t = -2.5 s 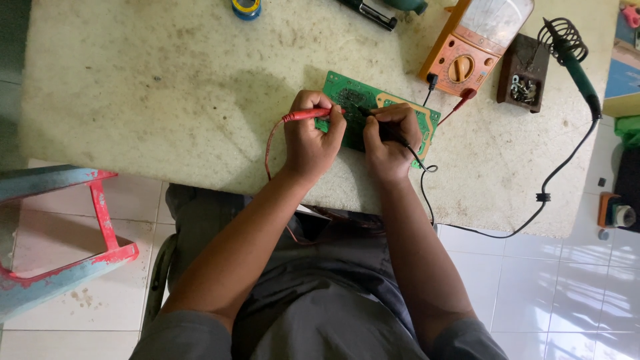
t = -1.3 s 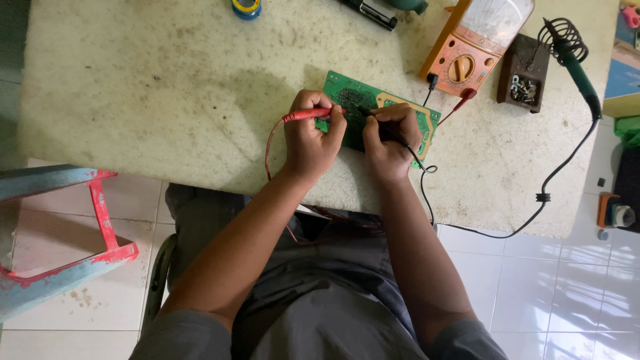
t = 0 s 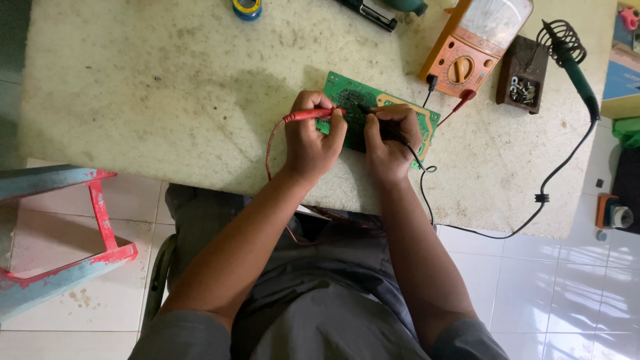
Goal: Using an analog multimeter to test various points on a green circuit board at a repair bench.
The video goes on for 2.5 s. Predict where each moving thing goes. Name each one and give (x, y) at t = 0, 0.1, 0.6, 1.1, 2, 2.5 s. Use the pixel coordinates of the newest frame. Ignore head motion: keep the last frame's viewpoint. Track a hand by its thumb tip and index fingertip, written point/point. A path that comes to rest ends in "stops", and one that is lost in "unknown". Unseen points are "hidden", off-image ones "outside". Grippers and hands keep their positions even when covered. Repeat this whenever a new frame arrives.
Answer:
left hand: (335, 109)/(328, 111) (336, 109)/(329, 111) (336, 109)/(329, 111) (336, 109)/(329, 111) (325, 100)/(317, 103) (324, 100)/(318, 104)

